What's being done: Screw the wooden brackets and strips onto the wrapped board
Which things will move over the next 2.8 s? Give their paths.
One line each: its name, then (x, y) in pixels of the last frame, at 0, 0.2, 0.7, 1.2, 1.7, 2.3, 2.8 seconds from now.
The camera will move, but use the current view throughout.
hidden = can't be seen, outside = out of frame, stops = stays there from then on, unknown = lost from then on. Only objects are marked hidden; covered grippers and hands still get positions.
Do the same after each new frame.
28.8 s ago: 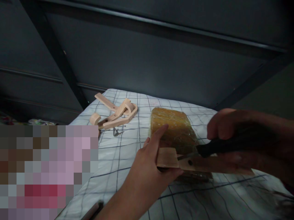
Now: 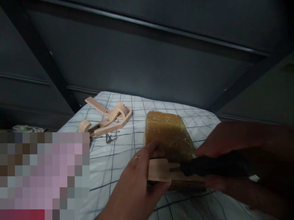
black-handled screwdriver: hidden (214, 166) (214, 170) (202, 153) (212, 169) (207, 166) (207, 153)
wooden bracket with curved end: (184, 176) (182, 175) (180, 176) (180, 173) stops

